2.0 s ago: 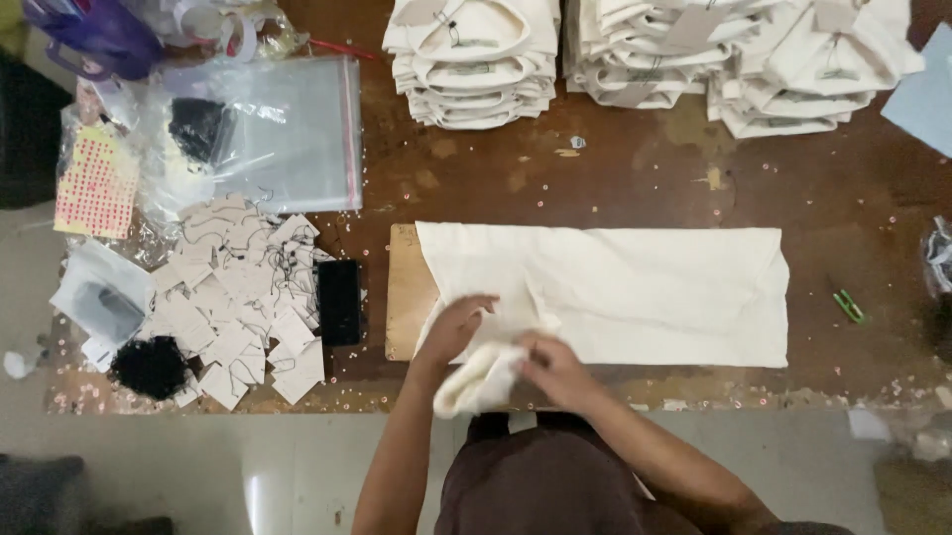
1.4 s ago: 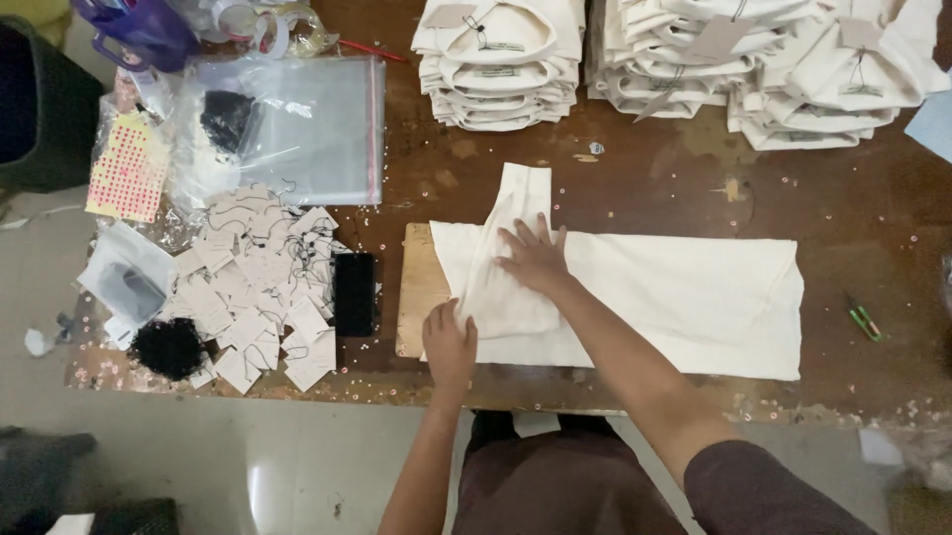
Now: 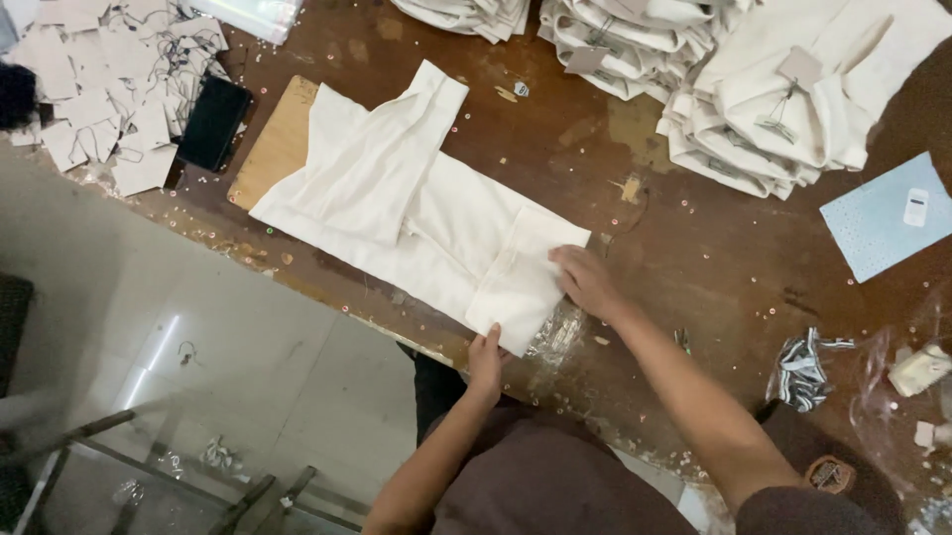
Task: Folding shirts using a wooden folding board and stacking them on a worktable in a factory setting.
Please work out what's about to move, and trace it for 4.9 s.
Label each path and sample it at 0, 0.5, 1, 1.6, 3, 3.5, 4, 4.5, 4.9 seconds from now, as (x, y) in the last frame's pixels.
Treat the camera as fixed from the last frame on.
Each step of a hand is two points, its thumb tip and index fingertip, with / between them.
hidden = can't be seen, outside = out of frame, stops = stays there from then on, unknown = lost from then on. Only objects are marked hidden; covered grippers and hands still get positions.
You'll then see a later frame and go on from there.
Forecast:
cream collared shirt: (424, 223) (406, 207) (348, 185) (351, 192) (384, 203) (329, 138) (345, 145) stops
wooden folding board: (277, 149) (277, 149) (277, 149) (375, 230) (615, 245) stops
beige hang tag with string: hidden hidden hidden hidden hidden hidden (135, 101) (210, 132) (280, 130)
left hand: (497, 323)/(499, 328) (467, 313)/(468, 295) (220, 193)/(237, 203) (248, 265)/(242, 267) (340, 270)/(342, 288) (172, 160)/(180, 169) (146, 119)/(124, 123) (205, 152)/(194, 147) (272, 159)/(265, 150)
right hand: (560, 272)/(549, 258) (490, 253)/(489, 250) (246, 138)/(247, 127) (351, 124)/(355, 99) (516, 251)/(548, 254) (263, 204)/(263, 166) (274, 199)/(276, 163) (259, 197)/(284, 160) (379, 192)/(371, 191)

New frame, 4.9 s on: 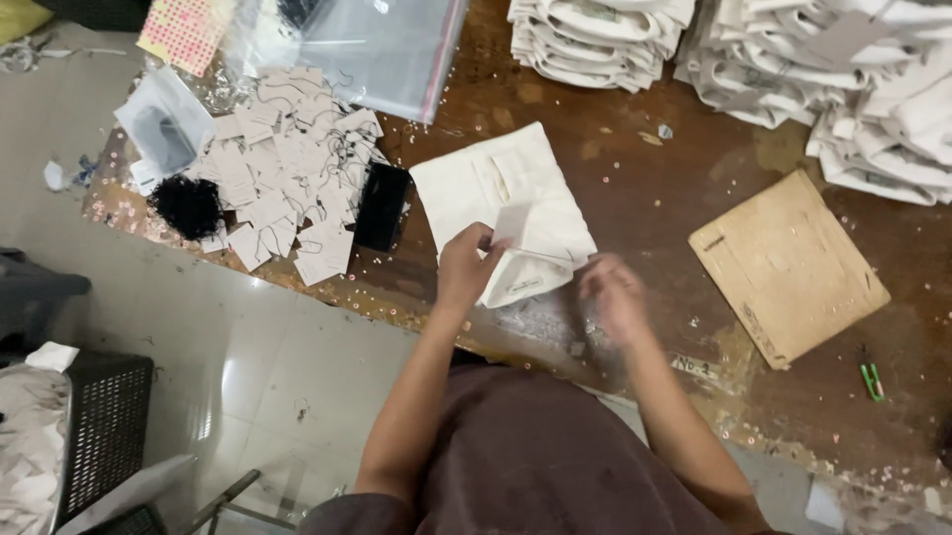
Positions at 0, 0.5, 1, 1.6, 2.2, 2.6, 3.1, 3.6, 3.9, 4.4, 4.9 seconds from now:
cream collared shirt: (503, 211) (503, 202) (509, 230) stops
beige hang tag with string: (512, 226) (603, 310) (594, 309) (554, 326) (566, 323) (559, 319) (558, 319) (557, 318) stops
left hand: (507, 253)/(498, 245) (521, 281)/(521, 267) (542, 300)/(547, 297) (529, 278)/(531, 279) (525, 262)/(520, 243) (547, 295)/(561, 271) (549, 293)/(562, 270) (556, 294)/(566, 273) (552, 291)/(558, 263) stops
right hand: (599, 266)/(591, 267) (555, 295)/(555, 284) (543, 300)/(542, 302) (551, 316)/(544, 305) (564, 315)/(560, 310) (556, 296)/(552, 292) stops

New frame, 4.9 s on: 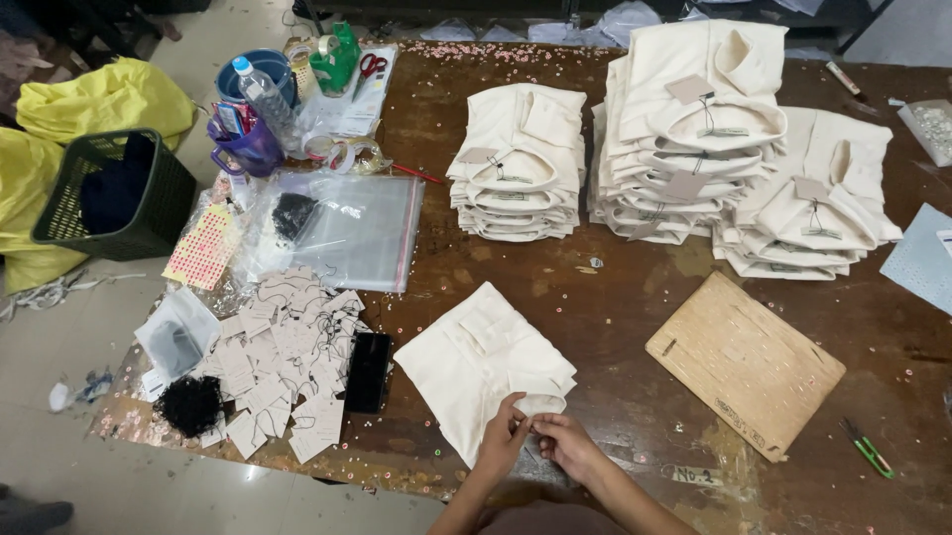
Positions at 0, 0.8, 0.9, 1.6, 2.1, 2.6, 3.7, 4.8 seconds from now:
cream collared shirt: (485, 369) (484, 364) (486, 365) (492, 320) (533, 373) (553, 418) (542, 137) (542, 137)
beige hang tag with string: (535, 449) (532, 445) (538, 449) (469, 345) (469, 345) (535, 450) (497, 150) (497, 150)
left hand: (530, 421)/(525, 395) (515, 428)/(516, 415) (506, 437)/(501, 416) (470, 402)/(480, 378) (513, 456)/(517, 430) (563, 441)/(521, 424) (641, 149)/(620, 149) outside
right hand: (533, 427)/(529, 424) (543, 458)/(547, 451) (553, 445)/(556, 447) (520, 367)/(525, 348) (568, 430)/(575, 407) (603, 395)/(608, 395) (843, 119)/(868, 103) outside

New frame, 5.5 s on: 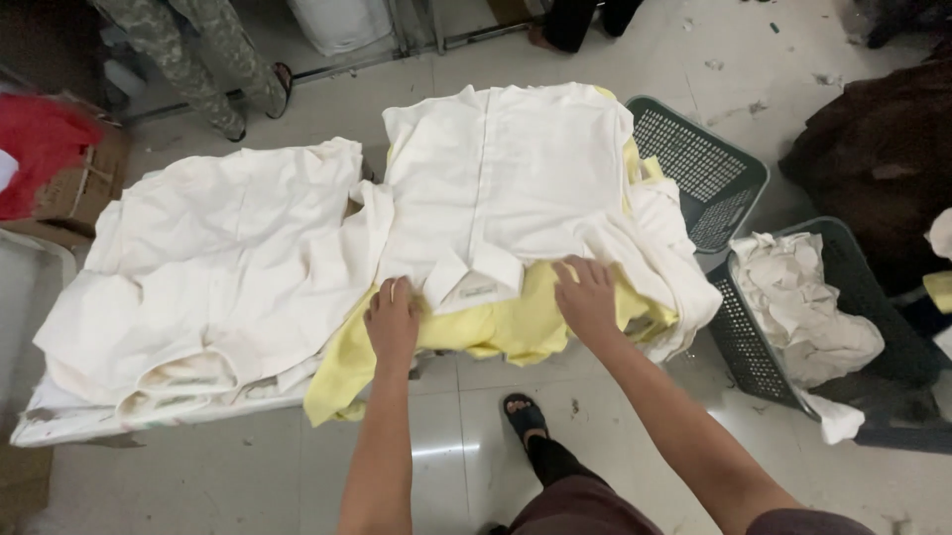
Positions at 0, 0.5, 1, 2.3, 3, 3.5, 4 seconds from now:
cream collared shirt: (506, 193) (477, 267) outside outside outside outside outside
left hand: (412, 310)/(404, 282) (359, 390)/(370, 402) outside outside outside outside outside
right hand: (561, 284)/(557, 265) (542, 376)/(524, 341) outside outside outside outside unknown

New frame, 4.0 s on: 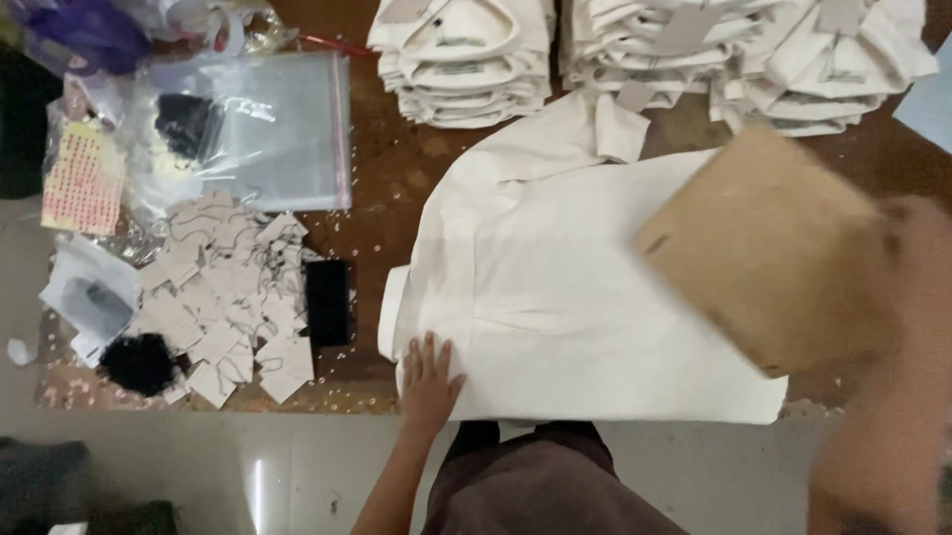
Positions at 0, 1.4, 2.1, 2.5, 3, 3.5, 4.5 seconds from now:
cream collared shirt: (580, 282) (592, 298) (605, 320) (599, 287) (598, 299) (606, 277) (586, 322)
left hand: (463, 375)/(449, 343) (452, 446)/(445, 428) (425, 364)/(406, 336) (437, 435)/(433, 436) (485, 391)/(482, 364) (472, 248)/(457, 244) (467, 342)/(455, 336)

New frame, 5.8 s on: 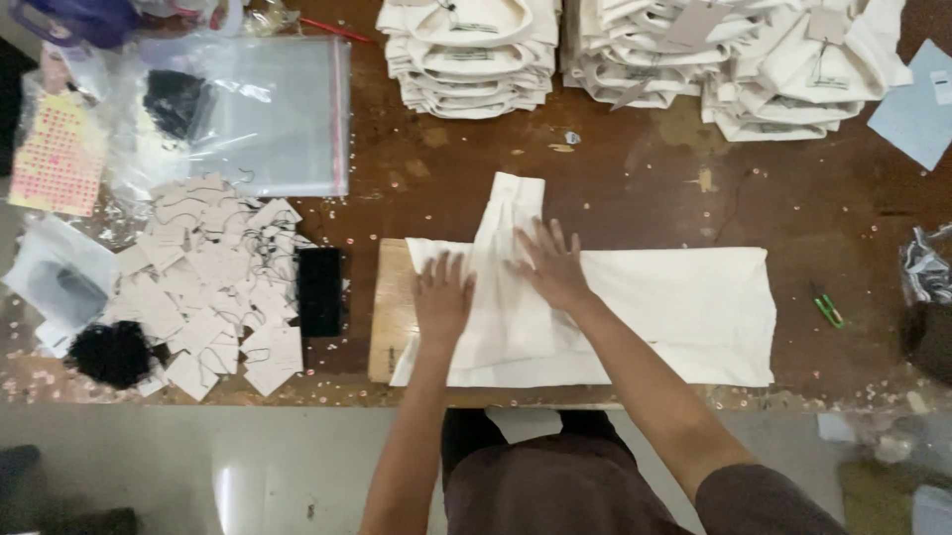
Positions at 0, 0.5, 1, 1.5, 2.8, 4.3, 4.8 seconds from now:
cream collared shirt: (583, 312) (555, 306) (546, 304) (532, 312) (461, 289) (499, 301) (443, 277)
wooden folding board: (393, 309) (393, 309) (393, 309) (393, 309) (443, 320) (711, 235) (682, 214)
left hand: (468, 279)/(459, 256) (655, 305)/(632, 274) (720, 367)/(717, 347) (703, 390)/(645, 377) (439, 412)/(433, 419) (532, 379)/(524, 385) (411, 351)/(406, 353)
right hand: (521, 262)/(523, 232) (764, 292)/(774, 267) (711, 265)/(701, 257) (690, 330)/(675, 325) (492, 250)/(477, 230) (763, 255)/(773, 244) (447, 326)/(445, 287)

